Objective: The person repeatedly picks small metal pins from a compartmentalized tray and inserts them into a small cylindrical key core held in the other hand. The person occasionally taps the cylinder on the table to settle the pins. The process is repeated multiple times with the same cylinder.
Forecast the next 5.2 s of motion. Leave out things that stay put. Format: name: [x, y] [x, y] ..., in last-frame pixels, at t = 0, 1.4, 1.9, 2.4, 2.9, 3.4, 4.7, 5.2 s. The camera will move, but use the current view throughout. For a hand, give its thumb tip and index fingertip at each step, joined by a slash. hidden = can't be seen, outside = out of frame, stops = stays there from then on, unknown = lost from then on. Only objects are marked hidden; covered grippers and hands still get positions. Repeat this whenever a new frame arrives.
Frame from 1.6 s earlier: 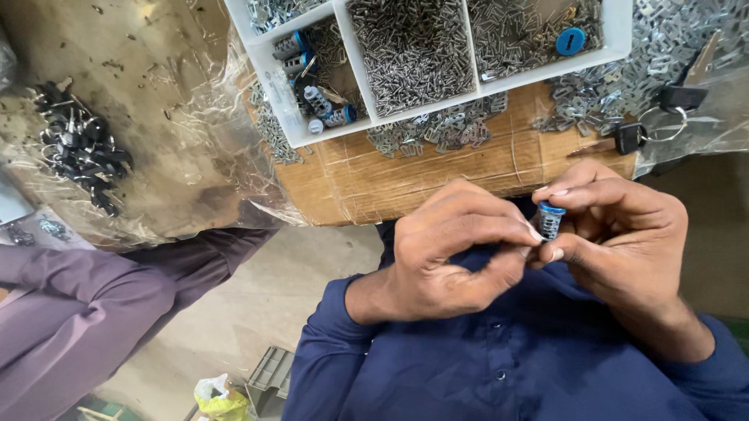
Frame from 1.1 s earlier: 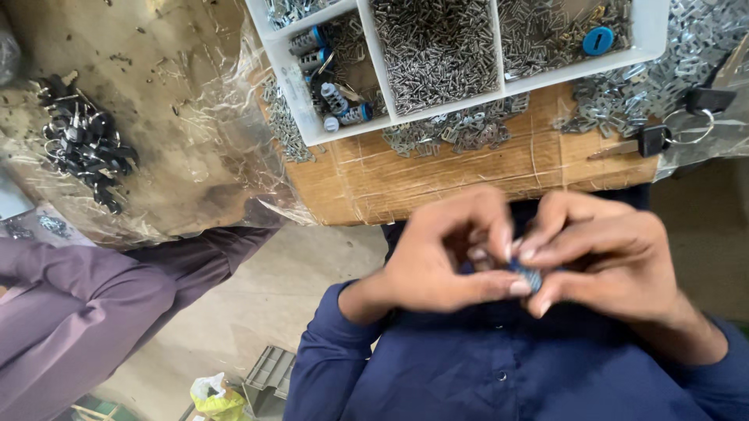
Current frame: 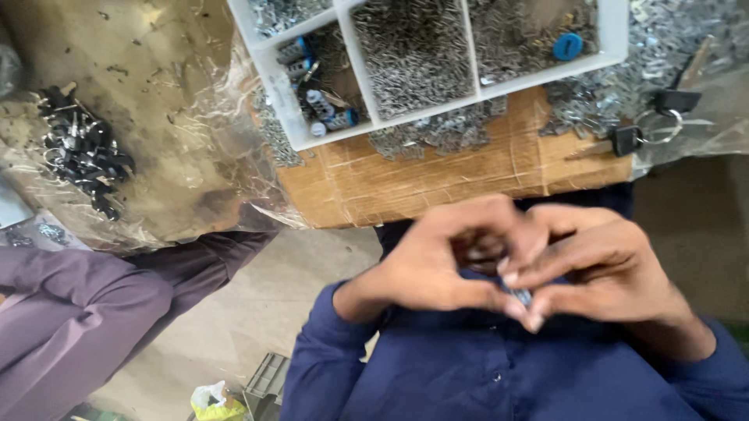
left hand: [518, 300]/[538, 257] [277, 137]/[279, 109] [412, 88]/[392, 65] [424, 7]/outside [436, 8]/outside [410, 2]/outside outside [423, 18]/[404, 2]
right hand: [548, 299]/[543, 263] [516, 146]/[510, 68] outside [459, 6]/outside [481, 37]/outside [484, 14]/outside [494, 8]/outside [509, 6]/outside

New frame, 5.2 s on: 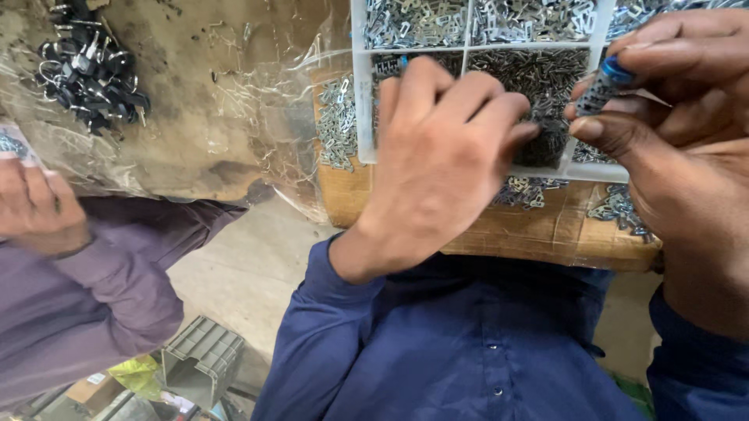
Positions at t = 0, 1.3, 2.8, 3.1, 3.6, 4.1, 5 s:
blue-capped lock cylinder: [603, 87] [598, 96] [613, 79] [595, 98] [569, 118] [624, 79] [585, 116]
left hand: [528, 116]/[518, 99] [541, 114]/[549, 80] [530, 111]/[522, 95] [555, 112]/[554, 96] [546, 139]/[544, 117] [542, 128]/[525, 117] [570, 129]/[559, 112]
right hand: [590, 120]/[640, 74] [584, 123]/[626, 80] [588, 112]/[632, 68] [589, 126]/[633, 91] [565, 137]/[584, 111] [589, 111]/[623, 70] [568, 143]/[605, 110]

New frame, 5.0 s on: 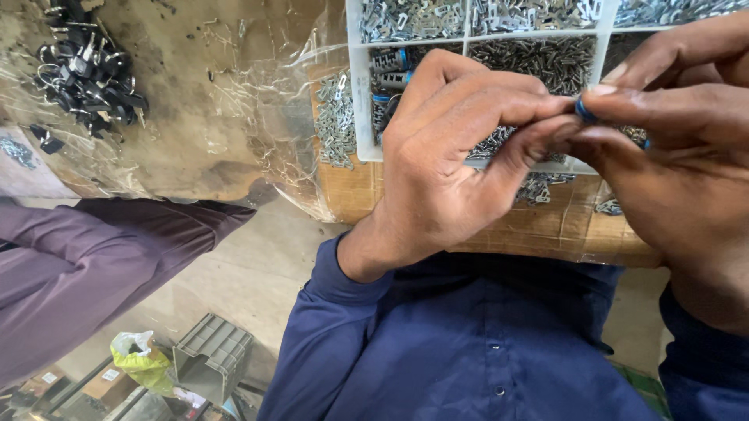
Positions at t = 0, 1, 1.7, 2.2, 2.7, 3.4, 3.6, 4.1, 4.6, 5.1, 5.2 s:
blue-capped lock cylinder: [583, 110] [595, 115] [568, 129] [748, 250] [652, 335] [725, 229] outside [595, 312] [532, 335] [583, 311] [584, 307]
left hand: [565, 125]/[554, 108] [548, 132]/[542, 112] [530, 158]/[513, 160] [581, 196]/[615, 180] outside [580, 271]/[602, 261] [563, 283]/[577, 273] [533, 293]/[535, 289] [548, 340]/[567, 326] [511, 295]/[537, 274] [508, 274]/[530, 267]
right hand: [567, 138]/[604, 103] [574, 127]/[627, 90] [555, 148]/[578, 127] [718, 260]/outside [628, 354]/[661, 340] [678, 243]/[743, 237] [697, 279]/outside [580, 327]/[610, 299] [536, 342]/[546, 318] [572, 323]/[594, 298] [572, 323]/[598, 297]

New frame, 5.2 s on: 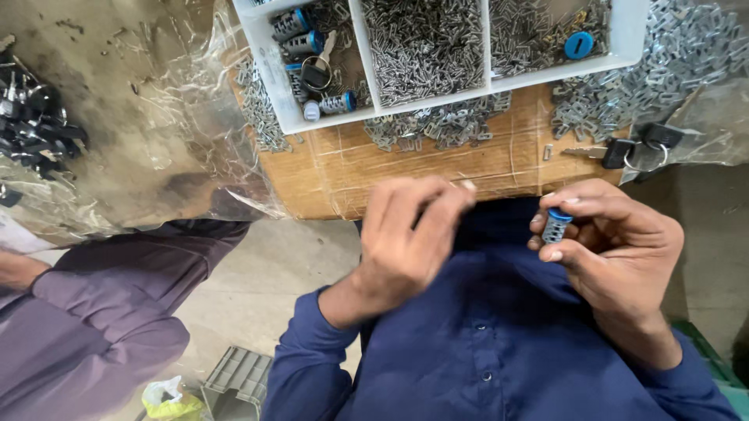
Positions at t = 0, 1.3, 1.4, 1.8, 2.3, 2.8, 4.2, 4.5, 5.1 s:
blue-capped lock cylinder: [555, 227] [468, 256] [476, 254] [501, 229] [542, 230] [535, 238] [517, 230] [511, 235] [533, 246]
left hand: [457, 197]/[472, 181] [374, 204]/[320, 154] [361, 216]/[341, 188] [464, 240]/[465, 234] [499, 207]/[496, 170] [497, 200]/[488, 152] [500, 240]/[510, 229] [478, 247]/[498, 234] [508, 246]/[517, 210]
right hand: [546, 246]/[566, 213] [467, 271]/[469, 239] [475, 269]/[477, 236] [500, 246]/[511, 205] [529, 250]/[543, 219] [531, 256]/[543, 224] [515, 256]/[528, 211] [506, 257]/[521, 220] [529, 276]/[538, 233]

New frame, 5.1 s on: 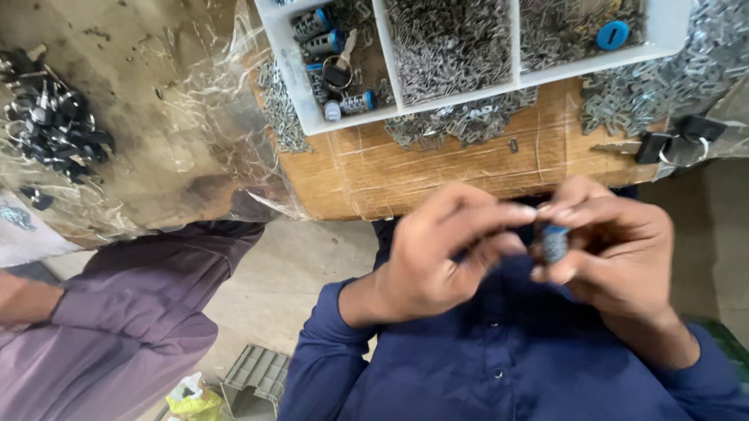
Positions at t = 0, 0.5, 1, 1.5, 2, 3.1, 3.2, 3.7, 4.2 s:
blue-capped lock cylinder: [554, 243] [611, 257] [581, 241] [547, 224] [594, 236] [682, 216] [745, 205] [399, 223] [372, 209]
pair of black-headed keys on a ring: [679, 141] [679, 141] [679, 141] [679, 141] [679, 141] [679, 141] [641, 150] [245, 338] [332, 255]
left hand: [527, 245]/[535, 208] [540, 194]/[548, 138] [492, 222]/[499, 211] [507, 244]/[533, 233] [516, 195]/[518, 154] [617, 196]/[637, 149] [620, 147]/[637, 115] [353, 280]/[330, 272] [352, 229]/[335, 225]
right hand: [550, 274]/[559, 230] [603, 281]/[624, 240] [567, 263]/[588, 225] [543, 246]/[556, 205] [585, 259]/[604, 219] [671, 230]/[673, 212] [706, 212]/[701, 202] [403, 221]/[397, 208] [387, 213]/[370, 204]

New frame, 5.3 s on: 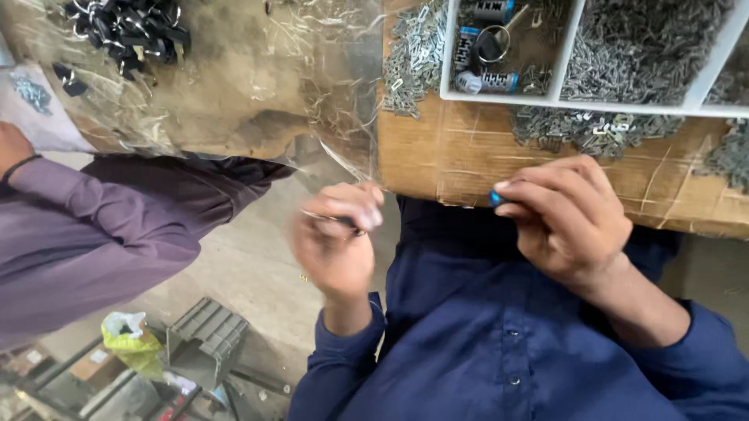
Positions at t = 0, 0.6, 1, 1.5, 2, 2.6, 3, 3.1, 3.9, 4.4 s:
blue-capped lock cylinder: hidden hidden hidden [745, 16] outside [737, 9] outside outside [740, 3] [729, 10]
left hand: [378, 207]/[386, 197] [594, 315]/[564, 270] [572, 38]/[575, 11] [683, 62]/outside [678, 5]/outside outside outside outside outside outside
right hand: [499, 195]/[510, 187] [545, 277]/[572, 257] [738, 136]/outside outside outside [699, 48]/outside [712, 33]/outside [710, 35]/outside [697, 41]/outside [699, 48]/outside

